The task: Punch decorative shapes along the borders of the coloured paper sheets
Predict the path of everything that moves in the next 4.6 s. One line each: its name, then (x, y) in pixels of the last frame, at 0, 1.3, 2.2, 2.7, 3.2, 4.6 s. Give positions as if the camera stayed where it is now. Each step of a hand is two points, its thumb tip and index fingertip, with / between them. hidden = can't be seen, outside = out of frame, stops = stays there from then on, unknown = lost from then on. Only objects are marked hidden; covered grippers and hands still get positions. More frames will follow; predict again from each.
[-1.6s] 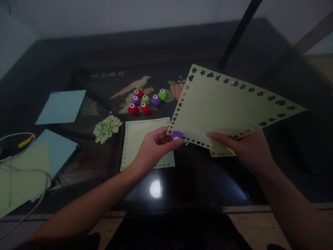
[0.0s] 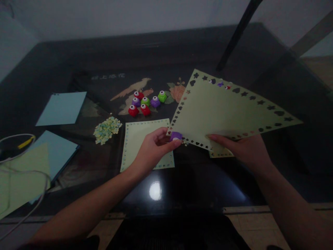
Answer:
light green paper sheet with punched border: (227, 113) (228, 113) (228, 113) (228, 113) (230, 112) (246, 100)
purple craft punch: (176, 138) (176, 137) (176, 138) (176, 137) (177, 138) (182, 146)
left hand: (182, 140)/(178, 134) (182, 140)/(178, 134) (181, 141)/(178, 135) (181, 141)/(178, 134) (181, 141)/(178, 135) (182, 152)/(188, 136)
right hand: (209, 135)/(211, 125) (209, 135)/(210, 130) (208, 136)/(212, 134) (209, 136)/(213, 133) (210, 135)/(213, 130) (220, 129)/(224, 122)

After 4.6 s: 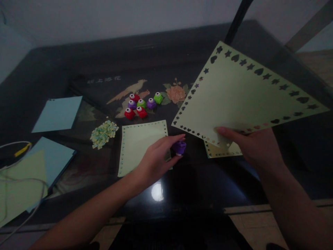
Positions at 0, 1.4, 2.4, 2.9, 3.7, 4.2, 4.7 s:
light green paper sheet with punched border: (240, 99) outside outside (299, 90) (240, 107) (240, 112) (233, 129)
purple craft punch: (179, 147) (178, 122) (202, 96) (204, 92) stops
left hand: (179, 154)/(185, 137) (175, 118)/(185, 115) (202, 101)/(204, 97) (200, 95)/(205, 87) (204, 120)/(199, 127) (207, 129)/(205, 102) (207, 142)/(210, 143)
right hand: (217, 129)/(220, 121) (310, 94)/(329, 84) (305, 103)/(297, 110) unknown

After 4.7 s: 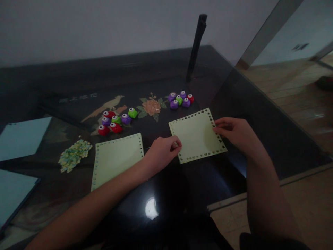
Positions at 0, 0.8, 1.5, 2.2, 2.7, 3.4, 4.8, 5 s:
light green paper sheet with punched border: (119, 161) (119, 161) (119, 161) (119, 161) (119, 161) (118, 164) (106, 140) (107, 141)
left hand: (179, 149)/(181, 149) (178, 149)/(183, 147) (183, 158)/(189, 152) (102, 145)/(108, 138) (116, 154)/(112, 138) (109, 151)/(110, 142) (101, 152)/(105, 158) (105, 156)/(104, 167)
right hand: (213, 129)/(212, 126) (211, 129)/(211, 123) (210, 131)/(210, 131) (172, 136)/(171, 135) (138, 146)/(137, 132) (137, 145)/(136, 132) (129, 135)/(138, 139) (130, 134)/(142, 139)

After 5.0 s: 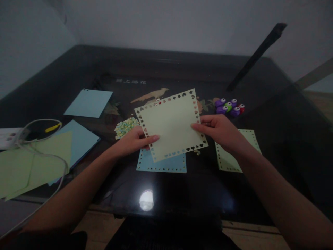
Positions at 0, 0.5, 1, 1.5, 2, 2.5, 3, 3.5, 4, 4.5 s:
light green paper sheet with punched border: (172, 126) (170, 128) (120, 86) (113, 87) (117, 88) (118, 91) (187, 115) (184, 120) stops
purple craft punch: (156, 108) (156, 108) (156, 108) (156, 108) (171, 117) (191, 129) (218, 145) (214, 147) stops
left hand: (158, 138)/(153, 147) (160, 148)/(156, 151) (134, 108)/(131, 106) (133, 108)/(130, 105) (135, 109)/(133, 103) (141, 114)/(139, 109) (194, 137)/(192, 152) (194, 141)/(191, 157) (195, 142)/(192, 155) (195, 144)/(191, 158)
right hand: (190, 126)/(196, 134) (189, 126)/(195, 135) (193, 118)/(191, 128) (176, 120)/(176, 126) (154, 108)/(149, 108) unknown

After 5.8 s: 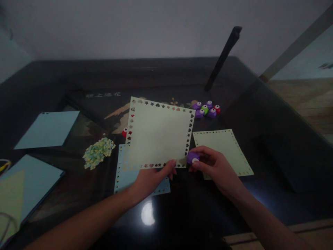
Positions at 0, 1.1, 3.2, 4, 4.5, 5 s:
left hand: (175, 159)/(173, 176) (178, 166)/(172, 180) unknown

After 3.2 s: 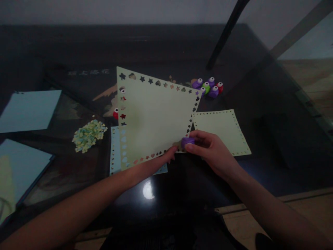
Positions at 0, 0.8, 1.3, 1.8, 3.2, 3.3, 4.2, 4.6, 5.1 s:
light green paper sheet with punched border: hidden (156, 117) (155, 116) hidden (141, 111) (141, 111) (141, 112) (141, 113) (143, 114)
purple craft punch: (188, 144) (188, 144) (188, 144) (188, 144) (196, 135) (197, 135) (189, 142) (191, 143) (193, 139)
right hand: (183, 148)/(184, 140) (183, 149)/(185, 142) (183, 148)/(186, 141) (183, 148)/(185, 141) (202, 125)/(185, 134) (203, 124)/(185, 134) (188, 140)/(183, 141) (188, 141)/(185, 140) (190, 138)/(188, 136)

